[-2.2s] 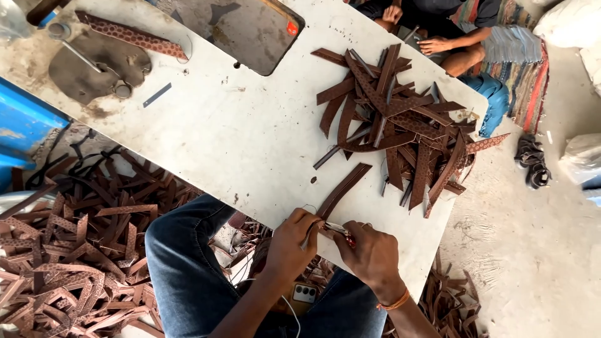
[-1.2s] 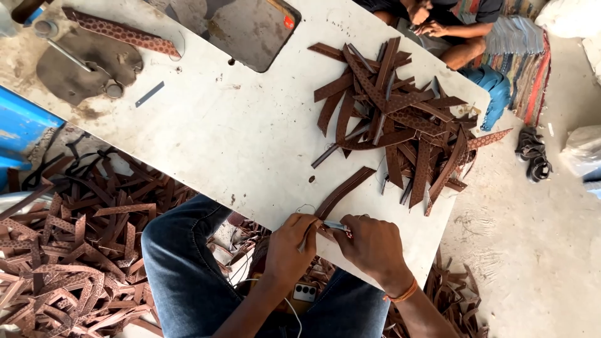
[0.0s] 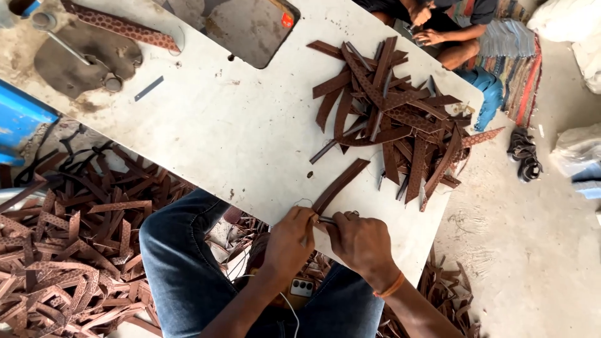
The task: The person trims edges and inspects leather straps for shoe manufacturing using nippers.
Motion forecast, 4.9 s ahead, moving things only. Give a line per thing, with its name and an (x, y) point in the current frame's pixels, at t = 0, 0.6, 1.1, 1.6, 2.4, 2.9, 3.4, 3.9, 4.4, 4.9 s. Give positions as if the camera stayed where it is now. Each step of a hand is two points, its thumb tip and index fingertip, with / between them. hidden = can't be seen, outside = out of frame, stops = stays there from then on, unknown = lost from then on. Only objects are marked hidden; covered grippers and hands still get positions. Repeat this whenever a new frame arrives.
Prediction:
metal thread nippers: (329, 221) (329, 223) (330, 219) (330, 223) (328, 224) (323, 220) (321, 224) (326, 242) (379, 248) (371, 216)
brown V-shaped leather strap: (327, 196) (328, 200) (326, 196) (329, 200) (325, 199) (326, 199) (329, 205) (333, 225) (379, 234) (137, 275)
left hand: (313, 221)/(312, 217) (308, 219)/(310, 213) (313, 221)/(314, 217) (311, 218)/(308, 214) (299, 212)/(301, 212) (296, 209)/(301, 212) (298, 211)/(301, 213) (291, 224)/(298, 225) (164, 211)/(181, 213) (287, 249)/(287, 246)
right hand: (326, 224)/(340, 231) (325, 226)/(339, 230) (328, 222)/(339, 226) (328, 226)/(341, 231) (327, 226)/(338, 232) (321, 222)/(330, 231) (316, 228)/(326, 230) (321, 242)/(325, 235) (366, 246)/(366, 243) (301, 193)/(299, 173)

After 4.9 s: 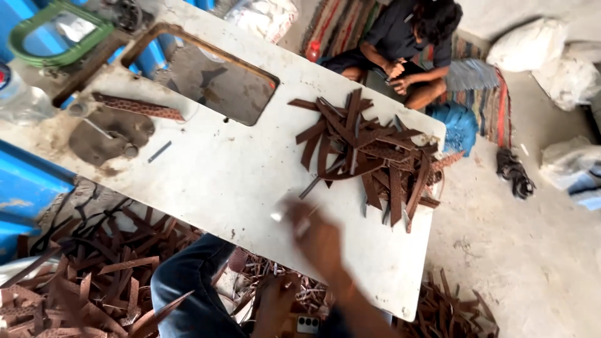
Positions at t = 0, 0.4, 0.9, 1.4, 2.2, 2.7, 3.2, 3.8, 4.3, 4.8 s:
metal thread nippers: (361, 243) (348, 214) (350, 245) (343, 257) (331, 254) (319, 252) (319, 251) (319, 252) (318, 248) (317, 246)
brown V-shaped leather strap: (345, 176) (327, 203) (307, 238) (302, 225) (307, 230) (312, 226) stops
left hand: (292, 287)/(291, 284) (295, 263)/(293, 253) (298, 236)/(313, 240) (299, 241)/(298, 235) (301, 247)/(300, 241) stops
right hand: (295, 229)/(291, 211) (350, 216)/(342, 202) (337, 246)/(335, 231) (333, 258)/(338, 247) (313, 252)/(315, 253) (318, 254)/(332, 260) (318, 253)/(332, 260) stops

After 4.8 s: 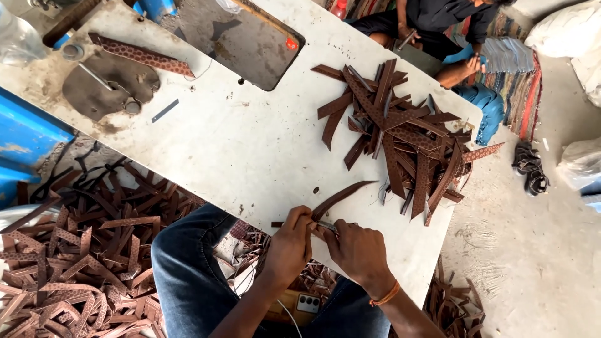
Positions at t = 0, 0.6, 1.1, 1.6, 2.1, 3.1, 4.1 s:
left hand: (311, 225)/(308, 223) (305, 223)/(304, 219) (301, 217)/(303, 219) (303, 222)/(305, 217) (297, 216)/(300, 217) (298, 216)/(302, 216) (286, 212)/(294, 211)
right hand: (324, 231)/(341, 239) (323, 234)/(341, 244) (322, 233)/(338, 242) (319, 229)/(338, 240) (316, 231)/(335, 242) (316, 229)/(336, 239) (311, 231)/(333, 241)

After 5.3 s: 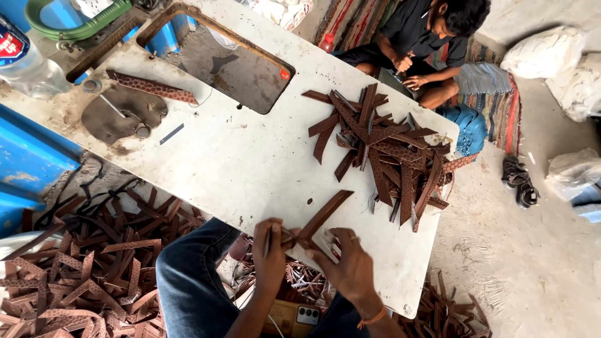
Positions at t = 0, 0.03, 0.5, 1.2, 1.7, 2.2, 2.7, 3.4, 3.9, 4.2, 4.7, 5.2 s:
metal thread nippers: (335, 246) (335, 247) (356, 273) (384, 258) (369, 262) (368, 261) (362, 287) (326, 256) (334, 251) stops
brown V-shaped leather strap: (310, 231) (311, 231) (349, 254) hidden hidden hidden hidden hidden hidden hidden hidden hidden
brown V-shaped leather strap: (361, 133) (361, 133) (361, 133) (361, 133) (357, 137) (309, 221) (311, 229) (320, 229) (325, 228) stops
left hand: (276, 223)/(283, 221) (278, 227)/(286, 224) (204, 259)/(217, 266) (327, 260)/(325, 265) (362, 156)/(363, 146) (291, 225)/(293, 221) (314, 237)/(310, 233) (316, 248)/(308, 239) stops
right hand: (311, 249)/(327, 242) (311, 250)/(325, 244) (346, 272)/(349, 269) (362, 252)/(355, 249) (358, 250)/(350, 253) (359, 252)/(351, 253) (351, 278)/(347, 276) (312, 256)/(315, 253) (330, 253)/(339, 260) stops

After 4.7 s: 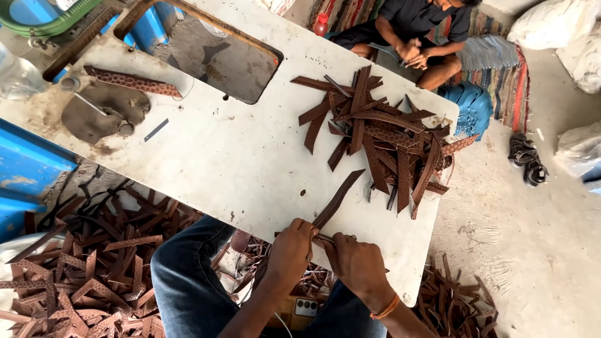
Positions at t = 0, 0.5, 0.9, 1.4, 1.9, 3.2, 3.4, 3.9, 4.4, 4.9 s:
left hand: (311, 237)/(309, 233) (310, 235)/(307, 231) (311, 235)/(309, 230) (309, 237)/(308, 234) (308, 233)/(308, 232) (308, 236)/(305, 233) (308, 240)/(306, 232) (304, 228)/(307, 227) (305, 228)/(307, 228) (301, 227)/(307, 228)

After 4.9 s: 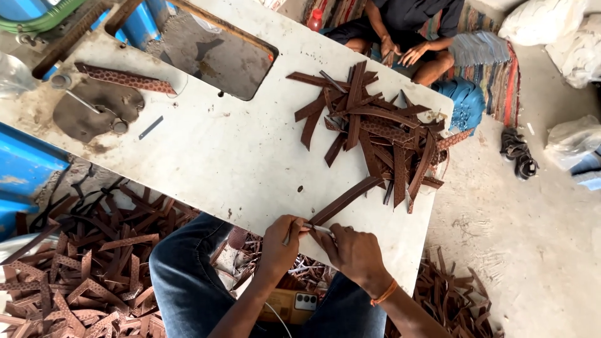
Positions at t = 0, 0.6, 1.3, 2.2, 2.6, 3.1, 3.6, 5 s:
metal thread nippers: (322, 229) (316, 228) (315, 229) (317, 229) (327, 230) (334, 255) hidden (401, 250)
brown V-shaped leather strap: (356, 106) (356, 106) (356, 106) (356, 106) (356, 106) (356, 106) (356, 106) (304, 199)
left hand: (299, 222)/(305, 223) (298, 226)/(304, 224) (297, 225)/(296, 225) (297, 224)/(294, 228) (285, 222)/(290, 223) (192, 284)/(203, 281) (292, 273)/(291, 278) (302, 211)/(301, 199)
right hand: (322, 236)/(335, 241) (313, 232)/(331, 242) (310, 234)/(326, 240) (315, 233)/(327, 237) (321, 235)/(330, 237) (319, 256)/(325, 244) (333, 245)/(331, 235) (390, 240)/(378, 238)

